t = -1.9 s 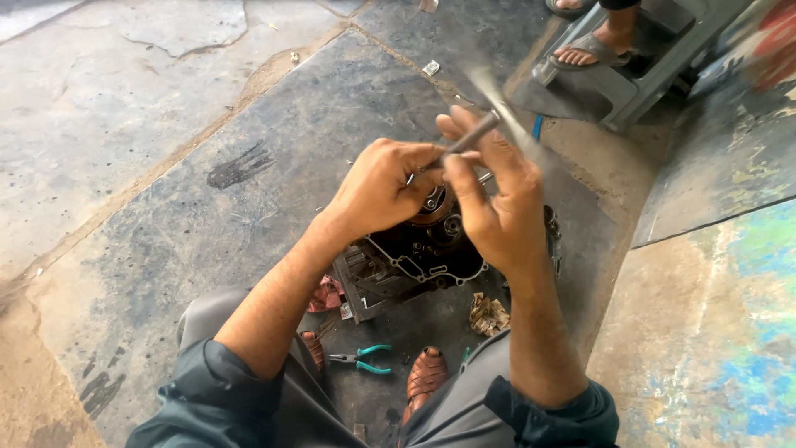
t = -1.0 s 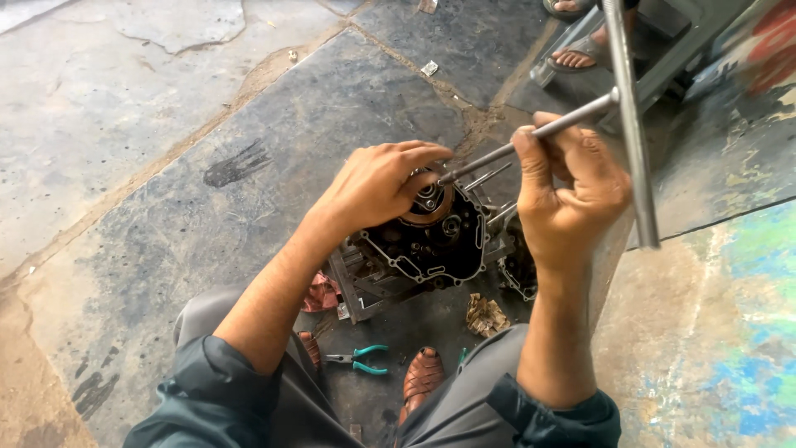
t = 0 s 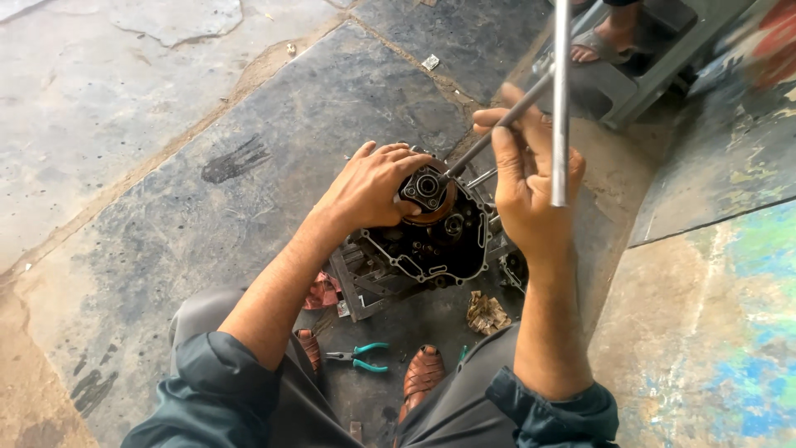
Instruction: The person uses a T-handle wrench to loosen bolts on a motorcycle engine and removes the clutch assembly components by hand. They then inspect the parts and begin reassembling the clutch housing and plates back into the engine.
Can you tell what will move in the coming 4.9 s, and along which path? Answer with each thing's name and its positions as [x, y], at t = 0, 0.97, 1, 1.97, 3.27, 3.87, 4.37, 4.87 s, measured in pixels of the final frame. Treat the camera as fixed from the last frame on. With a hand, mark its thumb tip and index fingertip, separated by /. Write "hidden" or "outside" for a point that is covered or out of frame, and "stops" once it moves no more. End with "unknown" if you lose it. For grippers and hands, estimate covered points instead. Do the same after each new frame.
steel T-handle wrench: [510, 117] [513, 133] [516, 134] [570, 133] hidden hidden hidden hidden
left hand: [412, 216]/[427, 156] [478, 181]/[458, 152] [481, 181]/[460, 151] [416, 215]/[443, 173] [408, 174]/[417, 159] [423, 182]/[412, 173] [427, 231]/[433, 181] [425, 236]/[435, 183]
right hand: [497, 128]/[500, 99] [478, 137]/[506, 113] [480, 139]/[503, 117] [569, 132]/[563, 104] unknown

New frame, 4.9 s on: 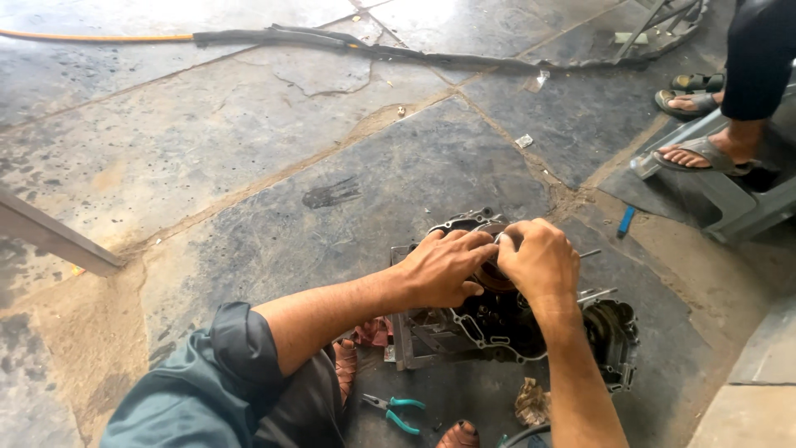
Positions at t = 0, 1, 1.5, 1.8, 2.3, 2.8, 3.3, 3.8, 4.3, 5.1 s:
left hand: [476, 294]/[496, 244] [489, 271]/[484, 251] [491, 268]/[484, 254] [492, 268]/[483, 257] [492, 267]/[481, 258] [492, 267]/[480, 258] [492, 267]/[480, 256] [485, 270]/[489, 236] [484, 268]/[486, 238] [485, 269]/[483, 243]
right hand: [505, 235]/[509, 233] [501, 236]/[513, 240] [503, 237]/[510, 231] [507, 235]/[507, 224] [510, 236]/[516, 228] [509, 239]/[515, 228] [508, 240]/[520, 239] [500, 269]/[506, 266] [499, 274]/[505, 267] [502, 273]/[511, 264]

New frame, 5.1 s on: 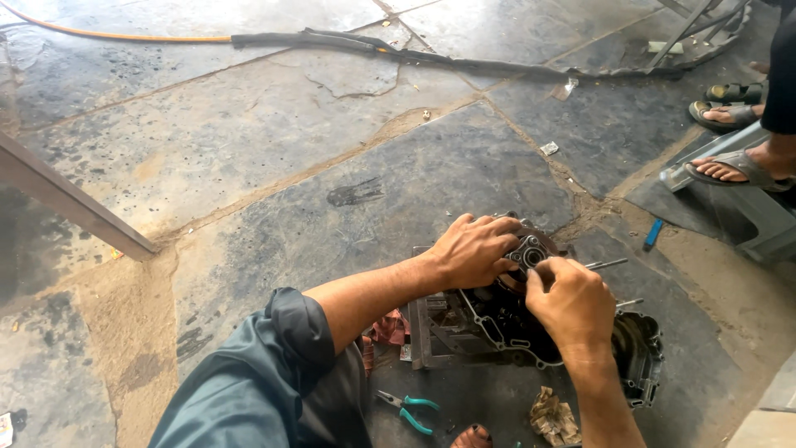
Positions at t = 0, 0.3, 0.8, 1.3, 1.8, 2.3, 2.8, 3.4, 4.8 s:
clutch lifter plate with bearing: [531, 255] [531, 255] [531, 255] [533, 259] [535, 263] [539, 268] [548, 293] [535, 297] [488, 274]
left hand: [514, 269]/[512, 244] [517, 266]/[511, 247] [515, 253]/[519, 251] [521, 273]/[529, 238] [519, 286]/[554, 225] [517, 290]/[565, 228] [514, 318]/[543, 274] [513, 329]/[520, 287] [488, 307]/[489, 282]
right hand: [531, 274]/[540, 266] [531, 275]/[539, 266] [552, 264]/[558, 260] [556, 260]/[560, 258] [524, 284]/[544, 252] [531, 292]/[556, 252] [516, 328]/[544, 287] [529, 317]/[531, 303] [539, 260]/[553, 245]

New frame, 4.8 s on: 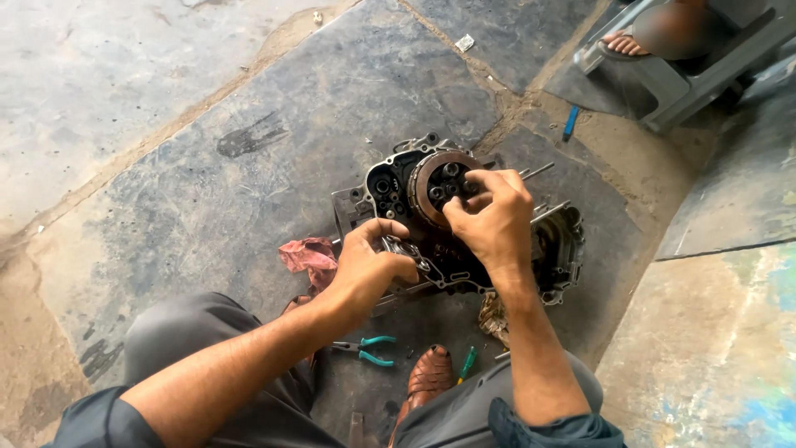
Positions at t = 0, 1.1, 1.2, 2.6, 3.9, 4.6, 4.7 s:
clutch lifter plate with bearing: [398, 251] [396, 260] [395, 264] [397, 265] [459, 274] [444, 267] [419, 255]
clutch coil springs: [453, 185] [451, 205] [455, 208] [392, 218] [471, 274] hidden hidden
left hand: [410, 266]/[406, 235] [395, 215]/[413, 228] [393, 218]/[411, 230] [399, 219]/[409, 215] [485, 309]/[478, 247] [452, 306]/[458, 245] [430, 289]/[427, 237]
right hand: [456, 197]/[468, 174] [448, 216]/[459, 195] [456, 210]/[461, 194] [442, 177]/[458, 166] [486, 238]/[459, 243] [561, 353]/[560, 353] [530, 367]/[520, 360]

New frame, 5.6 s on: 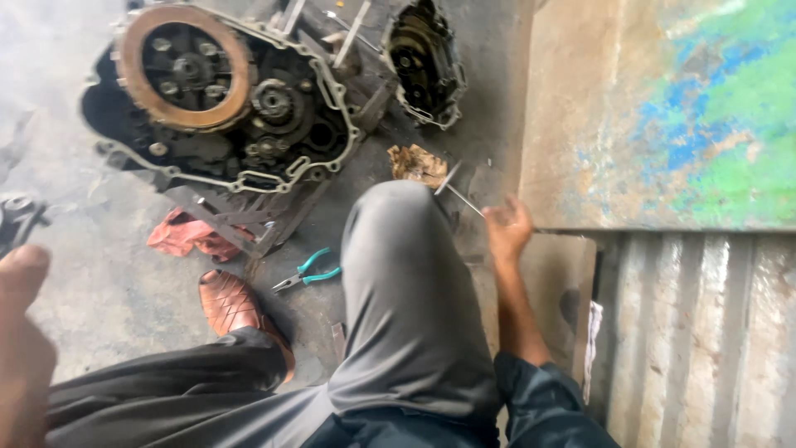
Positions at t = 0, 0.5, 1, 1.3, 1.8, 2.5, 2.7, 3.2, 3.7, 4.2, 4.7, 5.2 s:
clutch lifter plate with bearing: [2, 251] outside [46, 156] [126, 107] [131, 115] [148, 112] [148, 112] [150, 114] [144, 117] [141, 113] [141, 115] [133, 112]
right hand: [486, 211]/[509, 195] [228, 204]/[173, 106] [79, 194]/[8, 104] [134, 138]/[103, 64] [133, 149]/[101, 77] [177, 149]/[126, 89] [180, 139]/[130, 90] [162, 108]/[138, 93] [147, 107]/[146, 82] [139, 101]/[159, 83] [142, 99]/[150, 82] [139, 97]/[130, 72]

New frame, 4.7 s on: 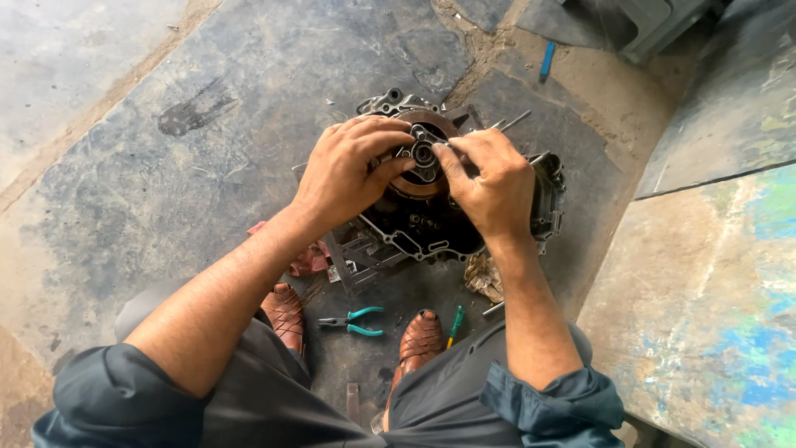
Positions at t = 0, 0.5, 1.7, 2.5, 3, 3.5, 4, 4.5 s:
clutch lifter plate with bearing: [423, 153] [424, 151] [441, 151] stops
teal-handled pliers: [351, 322] [351, 322] [350, 328] [441, 315] [447, 247] [439, 237] [427, 219] [432, 224]
left hand: [412, 163]/[411, 141] [413, 168]/[414, 152] [429, 165]/[427, 146] [430, 158]/[426, 143] [428, 158]/[431, 143] stops
right hand: [438, 147]/[451, 140] [442, 147]/[452, 133] [352, 336]/[358, 319] [438, 320]/[418, 321] [440, 251]/[440, 263] [431, 238]/[439, 247] [423, 227]/[431, 248] [433, 236]/[443, 257]

